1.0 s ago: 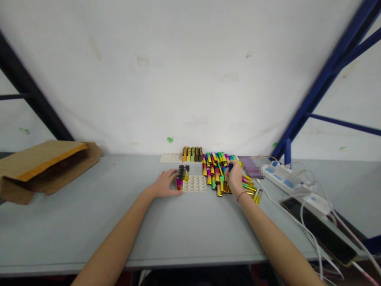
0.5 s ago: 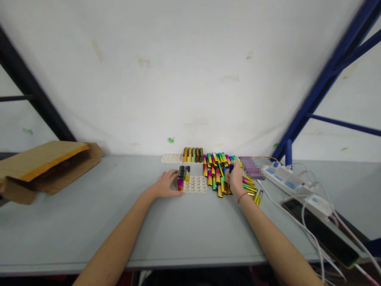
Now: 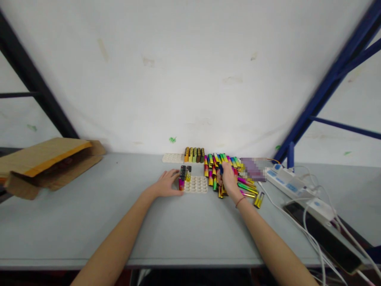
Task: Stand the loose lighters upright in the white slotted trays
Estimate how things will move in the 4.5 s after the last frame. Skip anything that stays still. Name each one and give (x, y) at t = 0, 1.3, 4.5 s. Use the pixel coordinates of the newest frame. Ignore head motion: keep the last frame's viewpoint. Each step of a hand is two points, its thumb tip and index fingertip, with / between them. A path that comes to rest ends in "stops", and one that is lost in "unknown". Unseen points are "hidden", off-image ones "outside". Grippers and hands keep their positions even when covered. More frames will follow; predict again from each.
blue and gold lighter: (221, 170) (189, 177) (189, 177)
right hand: (222, 162)/(220, 169) (256, 191)/(264, 201) unknown

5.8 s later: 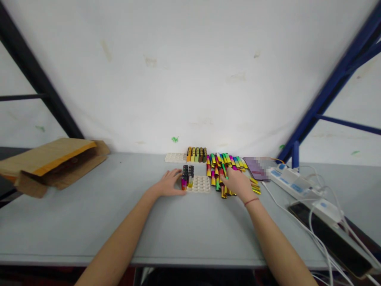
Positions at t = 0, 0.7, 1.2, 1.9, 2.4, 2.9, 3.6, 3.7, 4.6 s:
green and gold lighter: hidden (228, 169) (223, 169) (223, 170) (225, 170) (220, 169) (190, 183) stops
left hand: (185, 194)/(185, 175) (184, 194)/(185, 174) (184, 194)/(184, 174) (184, 193)/(184, 174) (185, 193)/(184, 174) (184, 194)/(184, 175) (179, 197)/(182, 178) (178, 198)/(182, 178) (176, 196)/(182, 175)
right hand: (221, 175)/(225, 175) (225, 171)/(224, 172) (223, 159)/(221, 173) (228, 162)/(222, 175) (228, 161)/(222, 175) (223, 159)/(219, 171) (187, 189)/(186, 185) (186, 190)/(185, 187) (229, 179)/(229, 177)

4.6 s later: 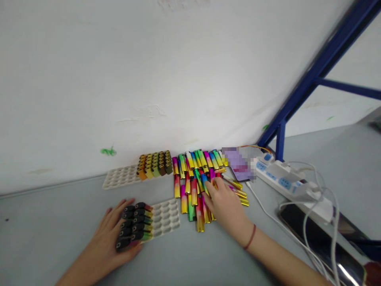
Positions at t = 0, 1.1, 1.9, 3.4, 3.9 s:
blue and gold lighter: (205, 184) (189, 176) (199, 188) (168, 185) (159, 196)
left hand: (135, 239)/(139, 206) (144, 232)/(142, 202) (146, 231)/(143, 201) (148, 232)/(146, 199) (150, 233)/(145, 199)
right hand: (207, 193)/(207, 188) (185, 178)/(194, 189) (190, 184)/(196, 198) (163, 197)/(162, 195) (157, 201)/(152, 197)

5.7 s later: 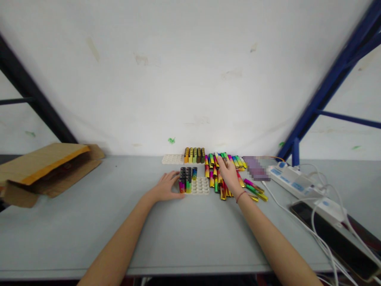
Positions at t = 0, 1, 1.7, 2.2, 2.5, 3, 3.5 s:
gold lighter: hidden (225, 167) (225, 167) (209, 170) (201, 174) (196, 177) (194, 177)

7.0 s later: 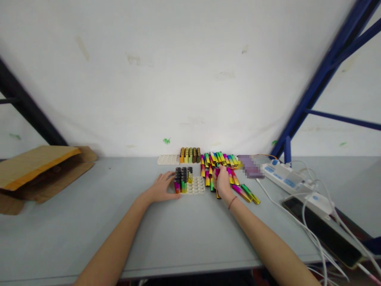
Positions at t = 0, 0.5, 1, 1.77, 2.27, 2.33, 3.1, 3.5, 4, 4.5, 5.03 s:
magenta and gold lighter: hidden (211, 167) (192, 176) stops
magenta and gold lighter: (240, 193) (240, 193) (240, 193) (240, 193) (235, 181) (230, 171) (212, 181) (215, 178) (224, 176) (212, 175) (194, 184)

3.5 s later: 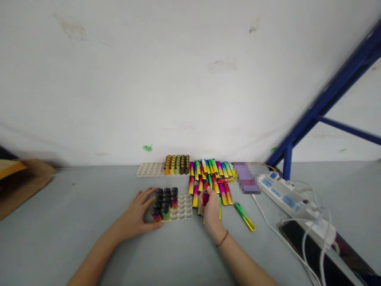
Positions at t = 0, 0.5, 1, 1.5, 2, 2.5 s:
magenta and gold lighter: (205, 199) (216, 196) (203, 193) (181, 204) (177, 205) (177, 205)
right hand: (208, 186)/(204, 202) (218, 182)/(213, 199) (200, 191)/(198, 196) (182, 209)/(179, 202) (197, 202)/(194, 191) (239, 204)/(239, 202)

